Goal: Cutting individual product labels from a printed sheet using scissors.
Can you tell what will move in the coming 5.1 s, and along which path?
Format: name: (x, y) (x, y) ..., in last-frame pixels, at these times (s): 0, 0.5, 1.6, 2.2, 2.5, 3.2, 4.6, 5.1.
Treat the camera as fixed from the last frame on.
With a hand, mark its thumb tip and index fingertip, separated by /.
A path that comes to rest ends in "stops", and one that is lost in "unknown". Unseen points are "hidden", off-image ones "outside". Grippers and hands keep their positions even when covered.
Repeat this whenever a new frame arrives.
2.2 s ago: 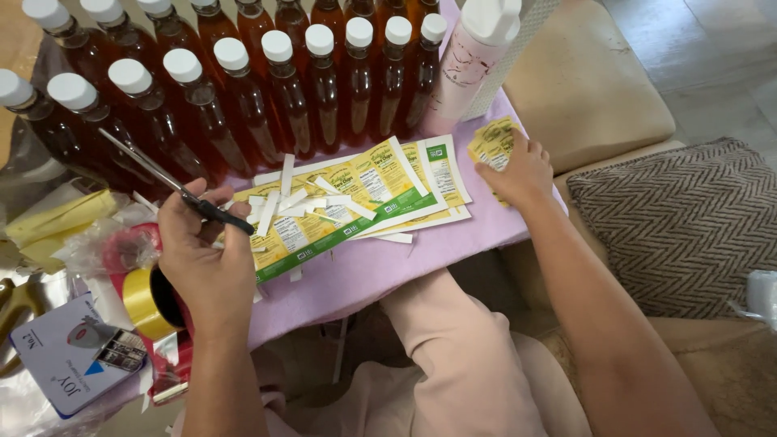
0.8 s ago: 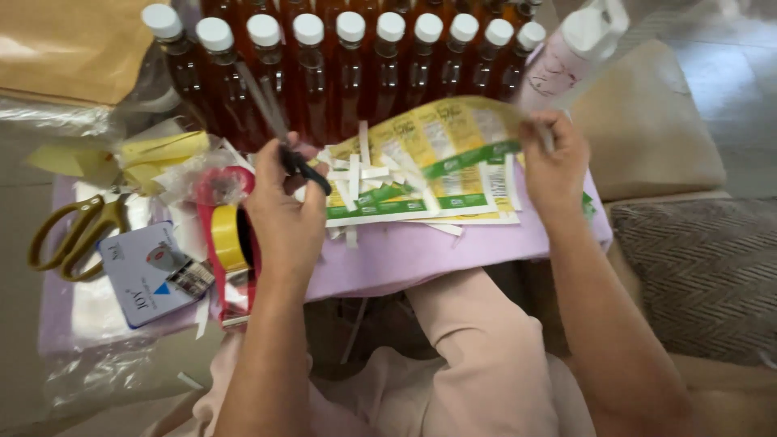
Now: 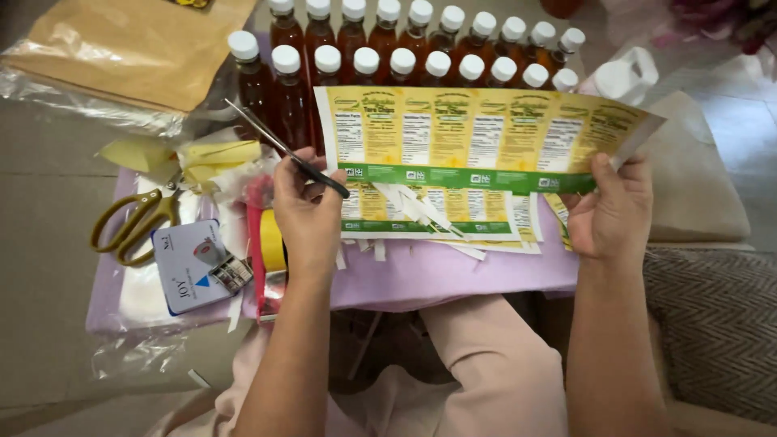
black-handled scissors: (297, 161) (351, 166) (423, 202) (420, 202) (420, 202) (418, 204) (406, 205) (406, 206)
yellow and green printed label sheet: (474, 140) (511, 138) (578, 146) (578, 147) (581, 152) (582, 152) (554, 169) (551, 178)
left hand: (338, 174)/(313, 155) (395, 184)/(369, 159) (431, 229)/(413, 186) (431, 226)/(411, 189) (431, 228)/(414, 191) (415, 234)/(417, 199) (416, 219)/(409, 201) (419, 218)/(402, 189)
right hand: (596, 154)/(613, 145) (429, 186)/(437, 168) (461, 164)/(458, 166) (462, 160)/(456, 163) (462, 165)/(456, 166) (461, 167)/(456, 166) (436, 189)/(435, 181) (432, 191)/(436, 180)

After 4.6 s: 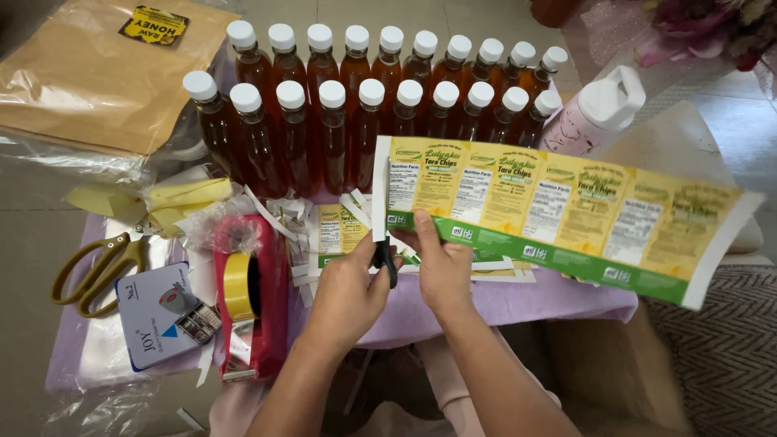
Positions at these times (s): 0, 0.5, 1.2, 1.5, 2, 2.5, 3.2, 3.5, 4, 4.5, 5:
black-handled scissors: (384, 249) (382, 251) (378, 251) (379, 251) (377, 254) (373, 258) (362, 239) (416, 255) (413, 251) stops
yellow and green printed label sheet: (540, 211) (538, 219) (525, 211) (527, 211) (522, 215) (516, 213) (513, 193) (535, 186) (509, 196) stops
left hand: (394, 265)/(387, 243) (396, 266)/(379, 231) (394, 258)/(363, 208) (394, 258)/(364, 207) (389, 258)/(362, 209) (380, 255)/(357, 207) (391, 251)/(363, 207) (425, 291)/(406, 238) (422, 283)/(405, 237) (418, 284)/(405, 238) (411, 285)/(405, 245)
right hand: (417, 227)/(417, 217) (414, 228)/(418, 216) (406, 235)/(414, 217) (408, 234)/(416, 215) (404, 232)/(413, 212) (399, 225)/(407, 212) (452, 201)/(452, 213) (483, 189)/(477, 204) (446, 209)/(460, 197) stops

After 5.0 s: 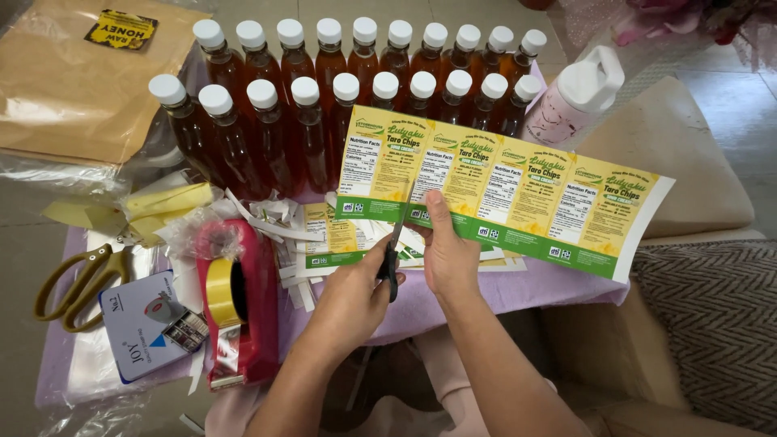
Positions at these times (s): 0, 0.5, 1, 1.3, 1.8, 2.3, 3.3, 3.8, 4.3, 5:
black-handled scissors: (392, 248) (392, 248) (384, 251) (384, 250) (380, 262) (380, 263) (377, 269) (377, 238) (395, 248) (393, 249)
yellow and green printed label sheet: (495, 188) (492, 189) (478, 199) (478, 198) (463, 208) (461, 206) (450, 210) (495, 207) (512, 199) (511, 200)
left hand: (395, 282)/(388, 241) (394, 281)/(391, 246) (393, 276)/(381, 243) (387, 276)/(382, 243) (380, 274)/(379, 254) (382, 273)/(383, 258) (385, 250)/(384, 258) (395, 268)/(371, 206) (405, 285)/(393, 221) (404, 286)/(393, 222)
right hand: (429, 208)/(444, 193) (431, 213)/(444, 197) (422, 224)/(441, 203) (422, 230)/(447, 204) (404, 241)/(428, 212) (404, 228)/(424, 200) (400, 237)/(413, 216) (406, 228)/(427, 219) (421, 206)/(428, 202) (424, 198)/(438, 182)

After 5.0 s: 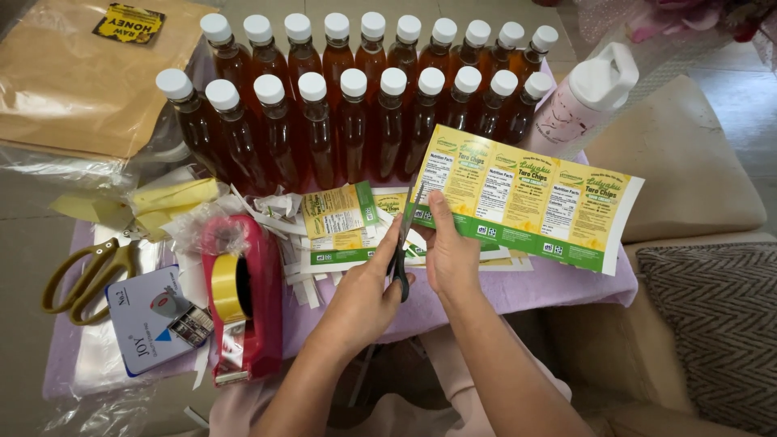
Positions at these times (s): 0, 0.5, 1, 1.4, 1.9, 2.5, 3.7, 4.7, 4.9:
black-handled scissors: (399, 248) (398, 247) (392, 244) (386, 245) (385, 246) (378, 245) (375, 243) (410, 249) (411, 249)
yellow and green printed label sheet: (520, 199) (522, 201) (513, 206) (505, 209) (507, 211) (493, 214) (489, 171) (472, 187) (472, 189)
left hand: (410, 285)/(399, 220) (402, 282)/(399, 219) (397, 277)/(389, 216) (388, 276)/(381, 215) (394, 273)/(379, 212) (393, 269)/(371, 207) (402, 258)/(384, 224) (416, 281)/(403, 238) (412, 284)/(403, 239)
right hand: (431, 196)/(446, 180) (432, 199)/(447, 182) (417, 214)/(436, 224) (411, 229)/(439, 210) (407, 232)/(435, 212) (397, 230)/(417, 206) (457, 187)/(461, 190) (437, 204)/(462, 188) (435, 196)/(464, 177)

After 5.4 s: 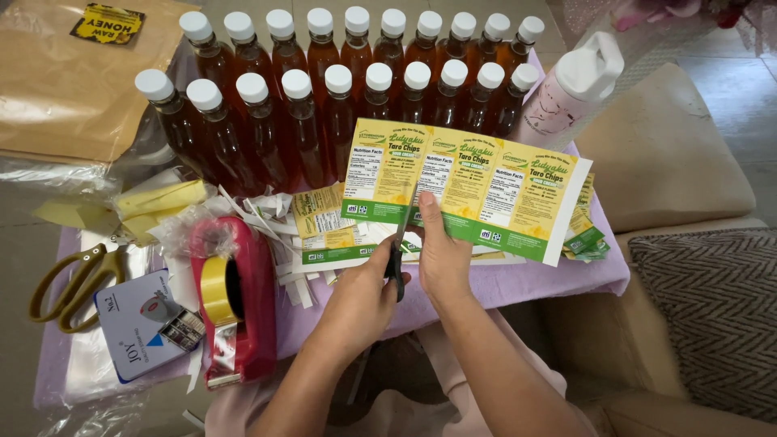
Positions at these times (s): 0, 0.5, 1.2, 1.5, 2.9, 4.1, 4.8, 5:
black-handled scissors: (397, 248) (396, 249) (387, 251) (387, 252) (378, 267) (398, 243) stops
yellow and green printed label sheet: (461, 187) (460, 185) (439, 198) (439, 195) (415, 211) (485, 185) stops
left hand: (397, 280)/(396, 240) (392, 284)/(395, 246) (379, 278)/(383, 253) (383, 274)/(384, 253) (376, 259)/(375, 248) (406, 282)/(396, 219) (396, 282)/(395, 220) (397, 283)/(396, 222)
right hand: (423, 198)/(453, 177) (425, 200)/(453, 181) (409, 220)/(442, 192) (410, 221)/(443, 193) (387, 222)/(392, 214) (418, 187)/(437, 169) (419, 188)/(448, 169) (419, 189)/(450, 173)

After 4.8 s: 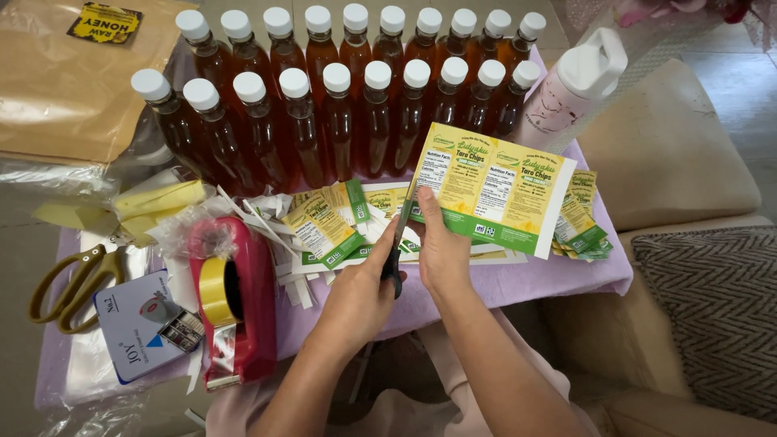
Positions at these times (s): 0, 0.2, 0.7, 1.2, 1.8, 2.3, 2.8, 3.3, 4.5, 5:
black-handled scissors: (395, 246) (394, 248) (385, 243) (383, 243) (371, 243) (366, 241) (344, 224) (364, 238) (393, 247) (392, 246)
yellow and green printed label sheet: (488, 188) (488, 189) (471, 198) (470, 197) (450, 206) (442, 209) (438, 202) (440, 154) (418, 173) (419, 174)
left hand: (396, 283)/(395, 220) (397, 284)/(396, 223) (382, 281)/(382, 215) (381, 278)/(379, 214) (377, 274)/(363, 202) (372, 271)/(358, 199) (378, 242)/(334, 196) (393, 251)/(367, 213) (403, 277)/(383, 228) (388, 281)/(389, 231)
right hand: (419, 188)/(448, 169) (419, 189)/(451, 172) (403, 220)/(441, 200) (398, 204)/(435, 187) (378, 222)/(406, 192) (371, 217)/(386, 208) (378, 219)/(393, 213) (445, 180)/(444, 189) (424, 195)/(443, 175) (425, 194)/(441, 176)

